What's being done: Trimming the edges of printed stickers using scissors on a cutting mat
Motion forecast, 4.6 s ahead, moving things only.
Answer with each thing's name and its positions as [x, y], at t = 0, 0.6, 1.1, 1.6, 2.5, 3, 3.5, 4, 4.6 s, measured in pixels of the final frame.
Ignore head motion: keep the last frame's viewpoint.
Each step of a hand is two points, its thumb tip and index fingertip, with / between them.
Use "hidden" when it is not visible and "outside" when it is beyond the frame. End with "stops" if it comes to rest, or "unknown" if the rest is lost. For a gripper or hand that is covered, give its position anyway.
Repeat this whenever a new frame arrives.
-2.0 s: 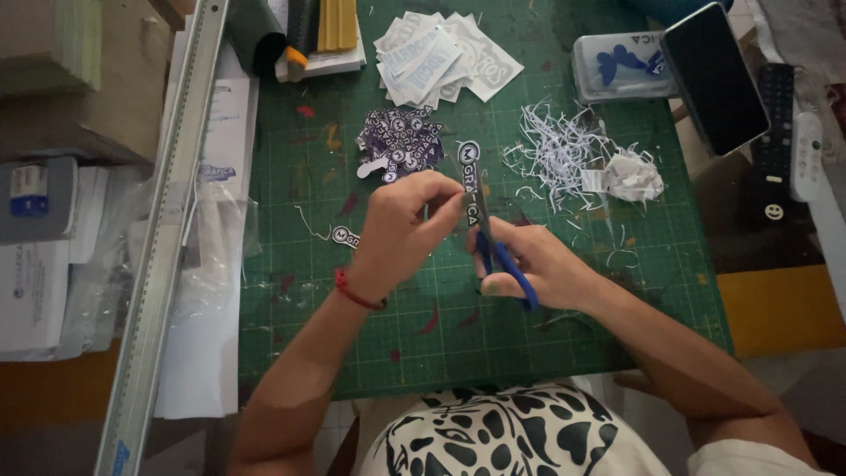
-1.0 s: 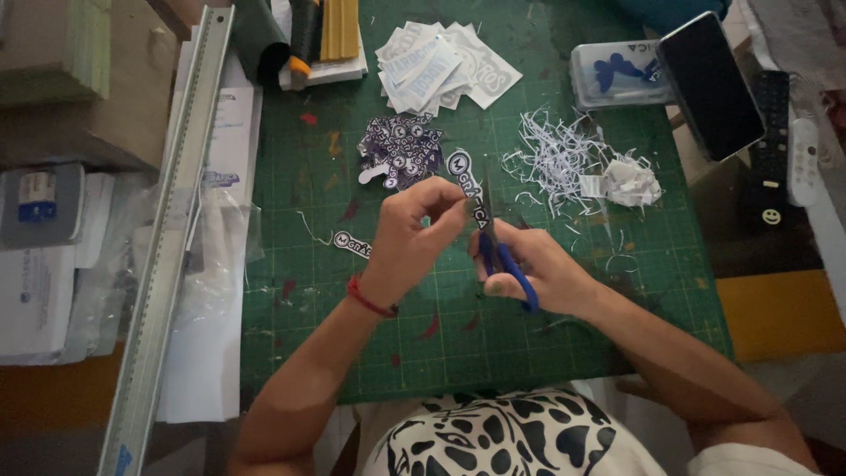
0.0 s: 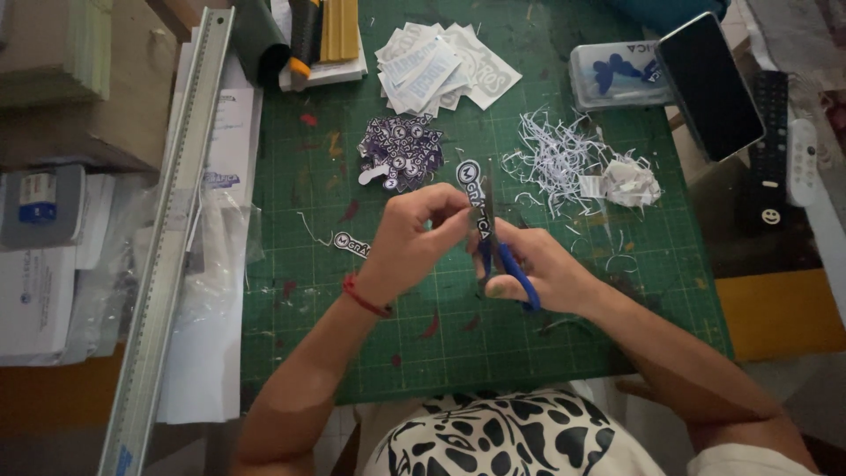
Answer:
left hand: [477, 212]/[480, 219] [458, 197]/[465, 202] [460, 192]/[463, 202] [460, 195]/[462, 203] [464, 213]/[465, 222] [465, 207]/[469, 213] [462, 203]/[465, 214] [462, 205]/[461, 217] [467, 198]/[471, 205]
right hand: [478, 292]/[474, 263] [482, 291]/[477, 266] [480, 295]/[479, 271] [478, 295]/[477, 272] [490, 295]/[473, 265] [489, 287]/[480, 267] [494, 287]/[483, 265] [488, 289]/[476, 266] [486, 289]/[477, 266]

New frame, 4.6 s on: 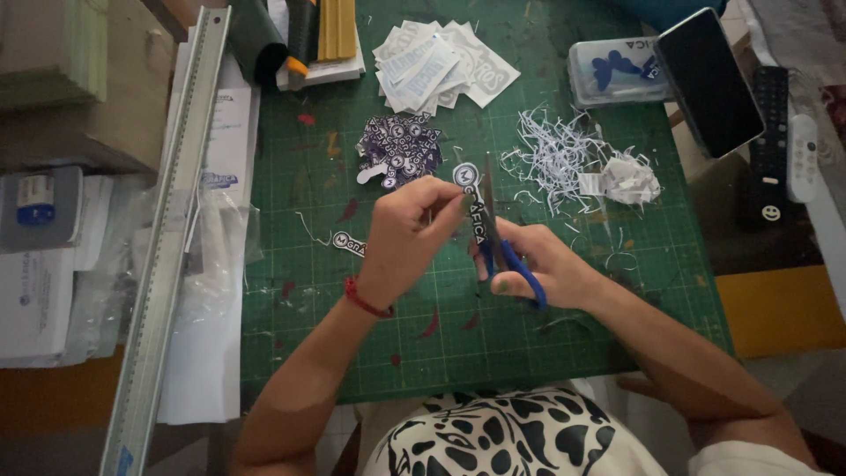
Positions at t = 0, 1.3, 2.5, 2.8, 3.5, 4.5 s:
black and white GRÁFICA sticker: [473, 204] [473, 201] [485, 207] [486, 208] [483, 210] [485, 224]
left hand: [464, 197]/[469, 203] [465, 194]/[465, 203] [474, 208]/[477, 210] [474, 208]/[478, 210] [469, 209]/[474, 215] [479, 218]/[483, 231]

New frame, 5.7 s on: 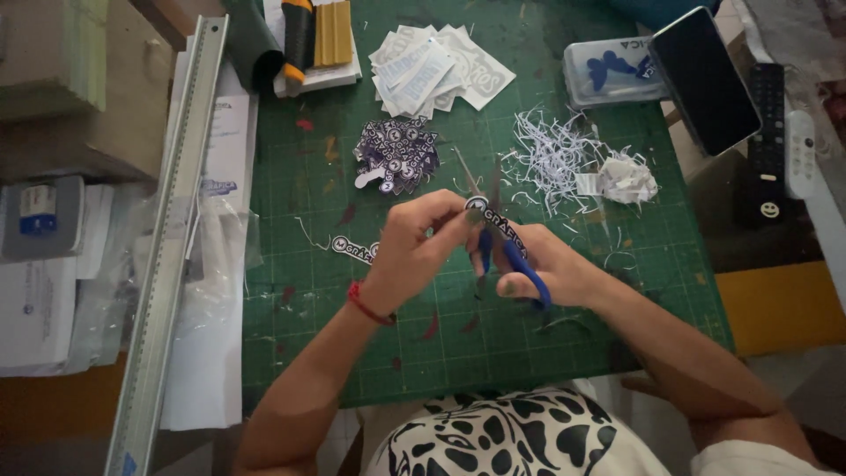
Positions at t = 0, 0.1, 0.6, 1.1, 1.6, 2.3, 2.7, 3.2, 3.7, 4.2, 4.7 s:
black and white GRÁFICA sticker: [497, 222] [498, 222] [495, 229] [487, 236] [479, 245] [470, 215] [461, 226] [470, 238] [472, 237] [463, 245] [466, 234]
left hand: [470, 213]/[477, 226] [471, 215]/[478, 226] [472, 217]/[481, 233] [462, 220]/[467, 238] [459, 228]/[460, 243] [450, 205]/[461, 221] [442, 206]/[447, 225] [454, 219]/[453, 238] [456, 219]/[451, 243] [449, 225]/[443, 247] [458, 211]/[471, 236]
right hand: [483, 294]/[499, 277] [481, 291]/[495, 276] [484, 286]/[478, 266] [484, 290]/[475, 269] [483, 301]/[482, 280] [487, 283]/[493, 273] [479, 289]/[493, 274] [479, 294]/[483, 272] [474, 296]/[489, 272] [477, 295]/[479, 277] [479, 283]/[488, 270]

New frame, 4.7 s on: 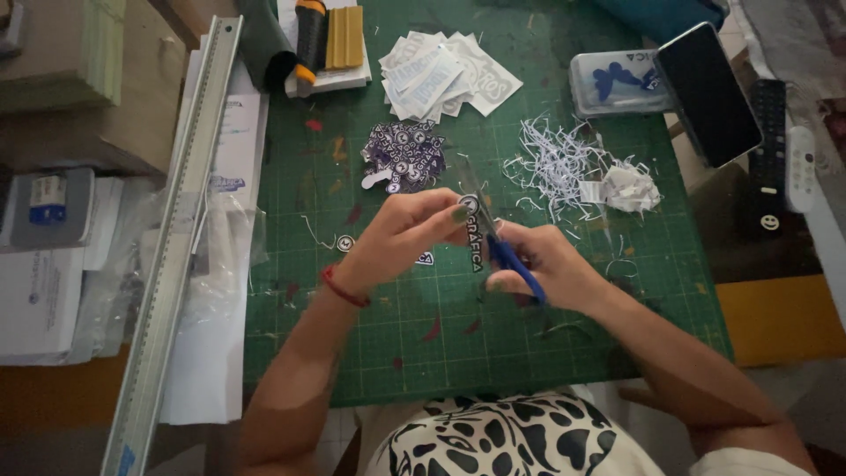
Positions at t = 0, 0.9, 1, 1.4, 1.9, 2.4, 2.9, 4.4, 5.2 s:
blue-handled scissors: [493, 238] [497, 232] [497, 232] [498, 233] [496, 232] [490, 237] [494, 235] [495, 245] [512, 225]
black and white GRÁFICA sticker: [473, 234] [461, 220] [457, 219] [449, 216] [449, 211] [449, 209] [467, 208] [458, 216] [461, 185]
left hand: [466, 211]/[478, 236] [455, 195]/[469, 197] [452, 195]/[466, 197] [447, 191]/[460, 196] [448, 194]/[459, 192] [458, 197]/[465, 203] [472, 202]/[478, 207] [460, 211]/[464, 223] [458, 212]/[466, 212]
right hand: [484, 284]/[493, 272] [481, 275]/[496, 264] [482, 277]/[495, 264] [484, 276]/[495, 265] [482, 273]/[493, 264] [478, 281]/[489, 269] [474, 281]/[479, 266] [489, 293]/[499, 281] [497, 269]/[499, 259]

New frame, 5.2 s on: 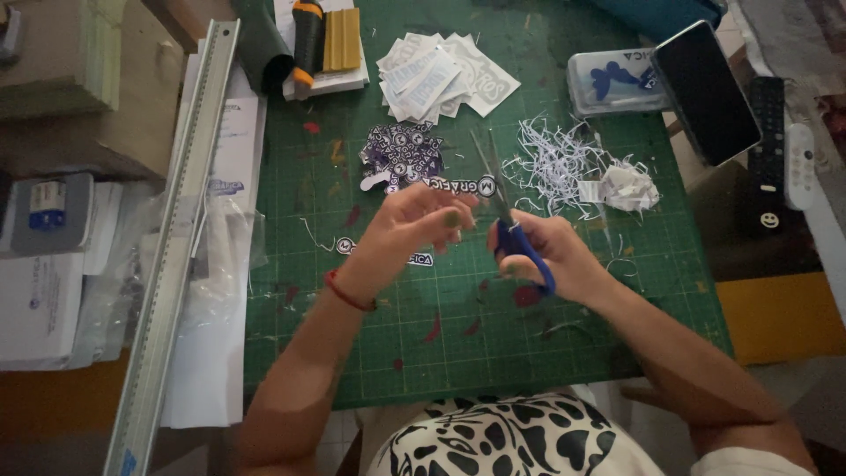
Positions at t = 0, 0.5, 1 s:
blue-handled scissors: [510, 225] [496, 238] [496, 240]
black and white GRÁFICA sticker: [459, 185] [448, 197] [451, 202]
left hand: [456, 212]/[465, 212] [463, 203]/[455, 228] [466, 201]/[457, 233]
right hand: [495, 270]/[498, 259] [481, 283]/[487, 270] [484, 292]/[486, 273]

